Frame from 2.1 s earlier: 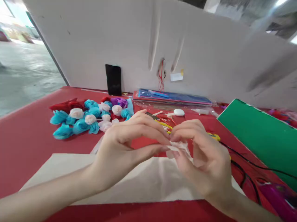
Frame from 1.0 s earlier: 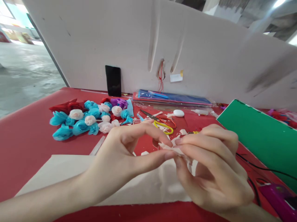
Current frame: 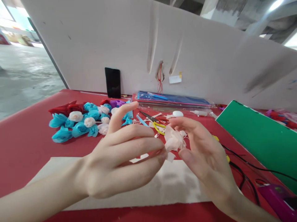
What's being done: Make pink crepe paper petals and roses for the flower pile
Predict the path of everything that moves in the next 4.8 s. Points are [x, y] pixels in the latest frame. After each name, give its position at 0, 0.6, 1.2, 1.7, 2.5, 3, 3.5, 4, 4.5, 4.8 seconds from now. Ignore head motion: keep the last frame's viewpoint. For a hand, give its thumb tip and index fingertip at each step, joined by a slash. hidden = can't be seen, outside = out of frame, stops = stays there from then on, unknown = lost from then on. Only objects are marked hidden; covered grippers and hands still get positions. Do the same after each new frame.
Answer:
pale pink crepe paper rose: [174, 141] [172, 143] [172, 145] [173, 149] [177, 159] [176, 152] [173, 150] [170, 150] [173, 156] [173, 156]
left hand: [156, 143]/[155, 168] [159, 149]/[164, 164] [156, 155]/[167, 176] [158, 148]/[161, 172] [152, 157]/[158, 181] [171, 151]/[172, 156] [169, 145]/[173, 150] [167, 143]/[169, 154] [168, 147]/[171, 158] [169, 145]/[170, 157]
right hand: [174, 150]/[172, 124] [177, 144]/[171, 153] [178, 150]/[174, 159] [180, 152]/[175, 159] [175, 157]/[168, 162] [175, 150]/[174, 151] [174, 148]/[179, 156] [174, 145]/[175, 149] [175, 147]/[178, 150] [175, 148]/[178, 148]

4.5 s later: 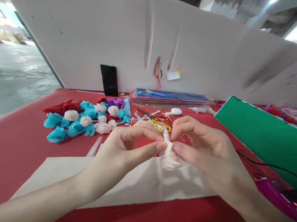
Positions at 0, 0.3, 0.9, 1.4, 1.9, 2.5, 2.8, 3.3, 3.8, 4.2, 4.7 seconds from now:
pale pink crepe paper rose: [169, 154] [169, 154] [170, 155] [167, 157] [166, 165] [165, 163] [162, 167] stops
yellow hot glue gun: [204, 137] [204, 137] [204, 137] [204, 137] [206, 135] [202, 129] [201, 140] stops
left hand: [164, 144]/[167, 156] [166, 143]/[167, 154] [167, 147]/[166, 159] [164, 148]/[164, 155] [167, 157]/[164, 164] [166, 156]/[165, 160] [162, 160]/[162, 160] stops
right hand: [172, 145]/[174, 147] [171, 145]/[175, 145] [165, 150]/[175, 145] [203, 121]/[199, 120] [207, 138]/[208, 134] [196, 147]/[201, 140] [194, 152]/[203, 151] [194, 153]/[203, 153] [194, 152]/[203, 155] [196, 152]/[203, 154] [194, 153]/[207, 158]

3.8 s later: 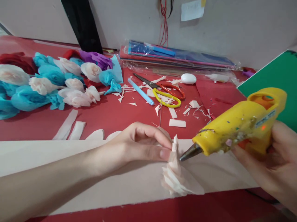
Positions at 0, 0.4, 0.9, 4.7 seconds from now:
pale pink crepe paper rose: [176, 173] [176, 173] [175, 173] [181, 178]
yellow hot glue gun: [245, 125] [245, 124] [247, 123] [264, 128]
left hand: [170, 156]/[174, 154] [171, 155]/[176, 155] [172, 158]/[175, 156] [177, 157]/[183, 157]
right hand: [228, 141]/[246, 146] [232, 140]/[245, 145] [227, 141]/[254, 152] [233, 146]/[258, 138]

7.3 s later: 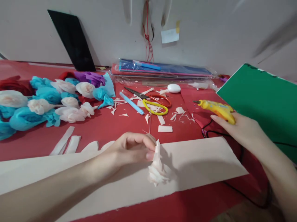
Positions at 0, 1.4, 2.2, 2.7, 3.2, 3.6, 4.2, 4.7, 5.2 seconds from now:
pale pink crepe paper rose: [158, 168] [153, 175] [149, 177] [142, 177] [142, 182] [145, 185] [145, 183] stops
left hand: [157, 156]/[157, 156] [154, 161]/[158, 160] [151, 162]/[153, 163] [146, 161]/[148, 163] [146, 165]/[149, 166] [147, 166]/[151, 167] [150, 166]/[153, 167] [151, 165]/[155, 167] [148, 166]/[152, 169]

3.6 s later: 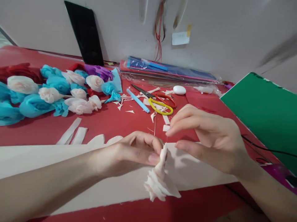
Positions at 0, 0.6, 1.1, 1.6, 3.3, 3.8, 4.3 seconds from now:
left hand: [161, 162]/[164, 163] [164, 161]/[168, 163] [165, 161]/[169, 162] [162, 161]/[165, 165] [162, 160]/[164, 162] [166, 160]/[168, 158] unknown
right hand: [173, 146]/[168, 142] [188, 151]/[198, 147] [179, 152]/[178, 157] [182, 134]/[182, 141] [189, 127]/[200, 145] [169, 164]/[177, 170] [192, 114]/[214, 144]

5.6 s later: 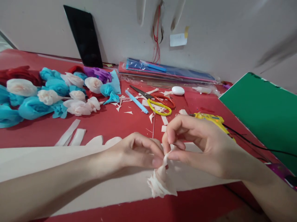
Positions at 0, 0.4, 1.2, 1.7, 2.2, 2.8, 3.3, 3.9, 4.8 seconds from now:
pale pink crepe paper rose: [161, 178] [163, 178] [162, 177] [159, 177] [158, 175] [156, 171] [175, 172] [179, 173] [176, 177]
left hand: [163, 165]/[168, 168] [164, 170]/[173, 171] [162, 167]/[173, 170] [163, 167]/[173, 171] [162, 164]/[172, 168] [159, 160]/[166, 167] [173, 154]/[178, 170] [183, 157]/[181, 182] [167, 130]/[170, 149]
right hand: [168, 155]/[173, 150] [173, 157]/[169, 151] [168, 157]/[167, 149] [167, 157]/[168, 149] [167, 155]/[169, 149] [164, 151]/[168, 146] [179, 144]/[191, 133] [183, 149]/[207, 137] [185, 146]/[209, 134]

